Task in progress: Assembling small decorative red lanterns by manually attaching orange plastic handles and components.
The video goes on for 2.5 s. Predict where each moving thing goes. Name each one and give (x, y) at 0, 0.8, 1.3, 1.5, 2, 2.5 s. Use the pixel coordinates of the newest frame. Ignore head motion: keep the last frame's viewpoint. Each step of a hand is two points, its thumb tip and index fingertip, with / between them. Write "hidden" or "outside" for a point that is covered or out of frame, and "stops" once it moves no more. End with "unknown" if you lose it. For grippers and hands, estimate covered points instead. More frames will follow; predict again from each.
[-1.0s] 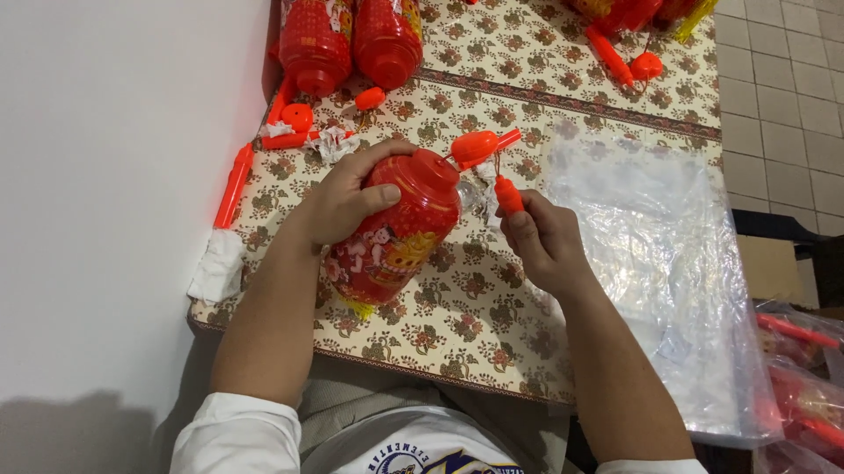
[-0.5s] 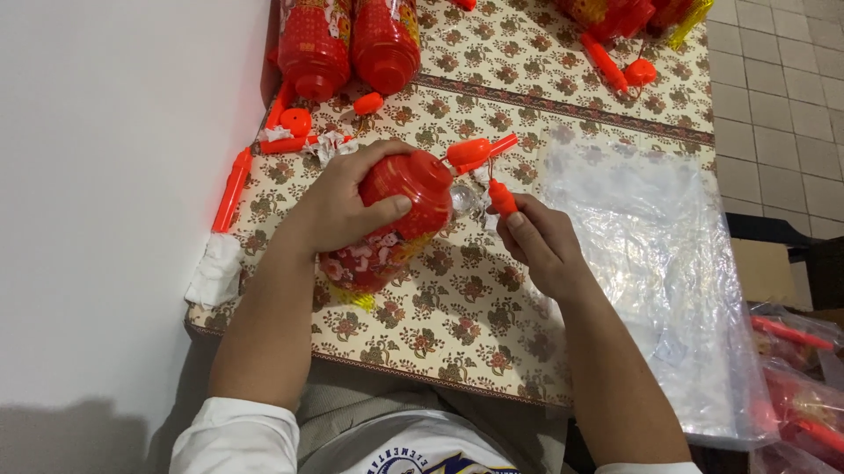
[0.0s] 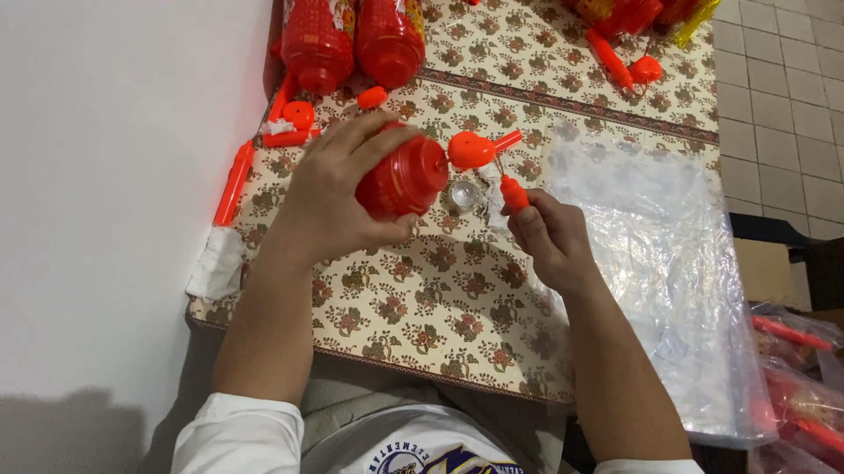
red decorated lantern with yellow tassel: (385, 182) (294, 190) stops
orange plastic handle stick: (517, 201) (490, 220) (498, 226) stops
round orange plastic cap: (470, 150) (422, 197) (420, 207) (420, 212) stops
left hand: (410, 224)/(414, 128) (384, 239)/(399, 170) (450, 217)/(455, 214) (452, 214)/(450, 218) stops
right hand: (525, 206)/(500, 213) (488, 221)/(478, 218) (488, 235)/(486, 217) stops

